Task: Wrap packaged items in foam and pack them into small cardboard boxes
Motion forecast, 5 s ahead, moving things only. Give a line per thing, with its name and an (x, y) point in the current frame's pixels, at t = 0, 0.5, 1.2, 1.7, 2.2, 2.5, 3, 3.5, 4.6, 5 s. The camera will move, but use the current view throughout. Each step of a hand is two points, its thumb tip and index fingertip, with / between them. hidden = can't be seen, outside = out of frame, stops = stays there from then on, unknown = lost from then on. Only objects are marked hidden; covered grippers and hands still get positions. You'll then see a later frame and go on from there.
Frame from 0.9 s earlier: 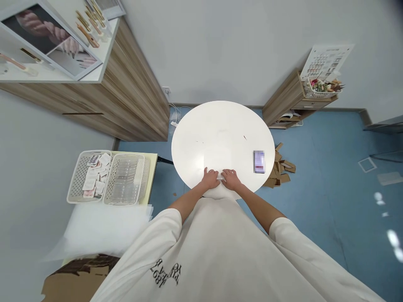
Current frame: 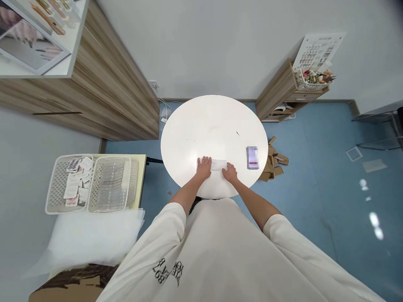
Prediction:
white foam wrap with packaged item: (217, 164) (217, 165) (212, 165) (206, 158) (205, 156) (205, 157) (211, 152) (211, 154) (209, 160) (206, 156)
left hand: (210, 171)/(212, 158) (209, 170)/(211, 160) (208, 177)/(214, 166) (200, 171)/(203, 162) (201, 168)/(195, 165) (203, 168)/(201, 167) (211, 168)/(211, 167) (209, 171)/(212, 166) (210, 179)/(211, 170) (206, 169)/(206, 163)
right hand: (224, 169)/(226, 163) (220, 166)/(225, 164) (219, 167)/(222, 163) (213, 169)/(211, 163) (212, 174)/(210, 163) (212, 176)/(210, 163) (214, 175)/(210, 164) (215, 174)/(211, 167) (216, 178)/(211, 175) (214, 168)/(210, 164)

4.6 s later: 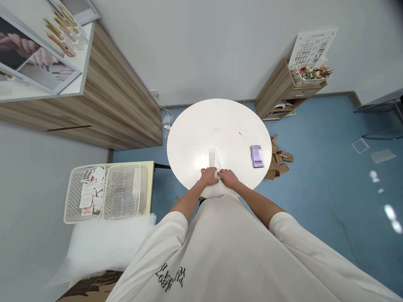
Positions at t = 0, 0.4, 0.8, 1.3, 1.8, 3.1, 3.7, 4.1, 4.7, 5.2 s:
white foam wrap with packaged item: (215, 162) (212, 157) (211, 159) (212, 158) (212, 159) (185, 156) stops
left hand: (217, 180)/(217, 171) (212, 170)/(212, 165) (212, 177)/(212, 166) (213, 174)/(214, 166) (214, 172)/(214, 164) (181, 167)/(183, 157) (193, 181)/(193, 171) (202, 204)/(200, 194) (163, 250)/(157, 239) outside
right hand: (223, 179)/(218, 176) (220, 169)/(216, 166) (218, 164)/(214, 161) (221, 173)/(219, 162) (222, 172)/(221, 164) (189, 167)/(189, 159) (216, 176)/(214, 171) (220, 193)/(217, 188) (179, 227)/(174, 223) (123, 300)/(115, 299)

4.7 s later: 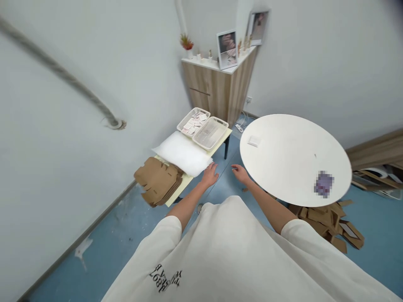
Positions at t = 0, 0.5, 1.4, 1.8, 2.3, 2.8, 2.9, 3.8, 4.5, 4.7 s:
small brown cardboard box: (157, 179) (157, 179) (154, 176) (152, 174) (189, 143) (256, 151) (268, 156) (278, 161) (278, 159) (278, 157)
left hand: (217, 174)/(217, 165) (171, 187)/(168, 180) (157, 187)/(160, 184) (155, 184)/(158, 178) (189, 165)/(193, 156) (258, 167)/(261, 161) (271, 170)/(272, 165) (271, 168)/(274, 168) (272, 164)/(274, 164) (274, 164)/(276, 163)
right hand: (234, 170)/(230, 167) (182, 179)/(178, 176) (168, 178)/(161, 175) (165, 172)/(160, 168) (201, 157)/(197, 150) (271, 168)/(267, 158) (283, 173)/(279, 164) (285, 176)/(283, 171) (282, 169)/(282, 171) (285, 168)/(283, 169)

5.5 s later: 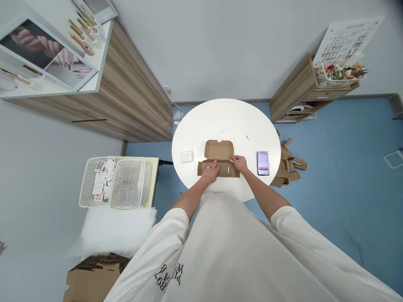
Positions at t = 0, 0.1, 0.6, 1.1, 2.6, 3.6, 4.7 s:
left hand: (215, 175)/(220, 168) (215, 176)/(219, 170) (215, 177)/(218, 174) (210, 178)/(216, 172) (212, 180)/(212, 169) stops
right hand: (234, 157)/(231, 157) (234, 158)/(231, 158) (223, 177)/(224, 163) (222, 177)/(225, 163) (222, 178)/(225, 163) (222, 178)/(224, 163) (233, 174)/(233, 167)

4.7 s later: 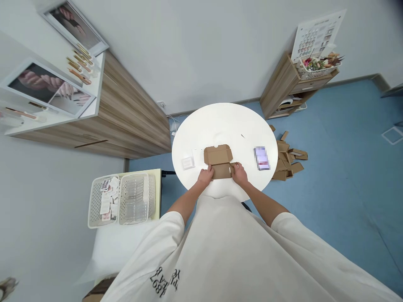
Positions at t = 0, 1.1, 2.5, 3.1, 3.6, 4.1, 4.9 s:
white foam wrap with packaged item: (188, 162) (188, 162) (186, 163) (188, 161) (214, 164) (221, 171) (218, 171)
left hand: (211, 179)/(213, 172) (211, 180)/(214, 171) (185, 164)/(179, 163) (188, 164)/(184, 163) (208, 170)/(209, 166) (218, 172)/(220, 169) (206, 165)/(206, 162)
right hand: (234, 173)/(233, 166) (230, 170)/(231, 171) (226, 177)/(223, 163) (226, 177)/(223, 163) (226, 177)/(224, 164) (226, 176)/(224, 161) (228, 172)/(227, 162)

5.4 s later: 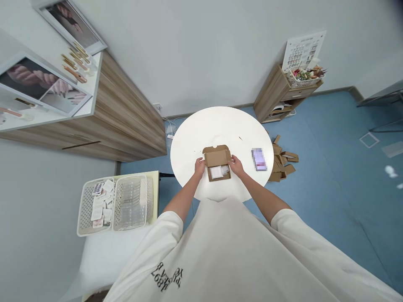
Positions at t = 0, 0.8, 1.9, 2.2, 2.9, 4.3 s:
left hand: (206, 162)/(203, 158) (207, 160)/(207, 159) (205, 167)/(207, 165) (205, 177)/(208, 172) (211, 172)/(206, 161) (207, 165)/(209, 160)

